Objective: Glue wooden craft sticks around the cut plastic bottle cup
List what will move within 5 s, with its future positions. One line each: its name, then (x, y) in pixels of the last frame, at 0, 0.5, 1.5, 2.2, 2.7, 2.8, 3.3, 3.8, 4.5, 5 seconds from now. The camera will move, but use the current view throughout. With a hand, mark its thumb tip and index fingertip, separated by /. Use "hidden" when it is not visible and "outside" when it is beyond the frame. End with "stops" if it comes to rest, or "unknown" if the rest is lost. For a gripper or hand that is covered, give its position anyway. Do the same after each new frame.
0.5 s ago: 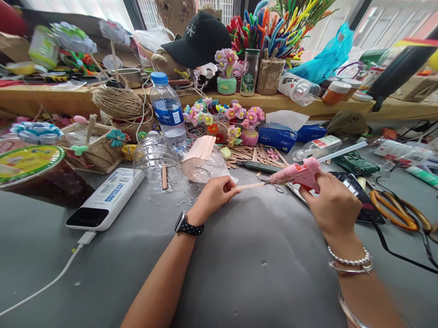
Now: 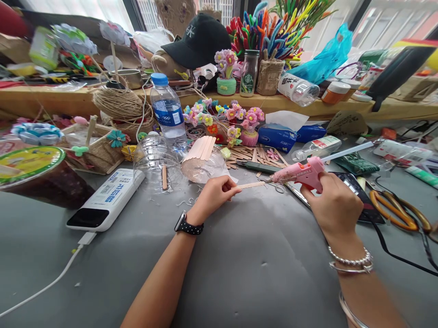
pink hot glue gun: (302, 172) (296, 174) (280, 185) stops
wooden craft stick: (250, 185) (254, 178) (260, 189) (257, 180) (267, 188) (269, 188) (273, 188) (277, 183) stops
left hand: (242, 190)/(236, 193) (244, 187)/(236, 188) (246, 188)/(242, 186) (242, 185)/(239, 187) (252, 195)/(252, 197) (254, 198)/(254, 200) (261, 200)/(261, 203) (236, 179)/(229, 162) (216, 163)/(202, 151) (215, 161)/(188, 152)
right hand: (307, 184)/(312, 176) (292, 186)/(304, 187) (292, 180)/(295, 184) (291, 182)/(293, 178) (267, 200)/(262, 193) (267, 199)/(262, 194) (269, 200)/(267, 197) (275, 199)/(274, 200) (274, 201)/(271, 203) (274, 202)/(269, 203)

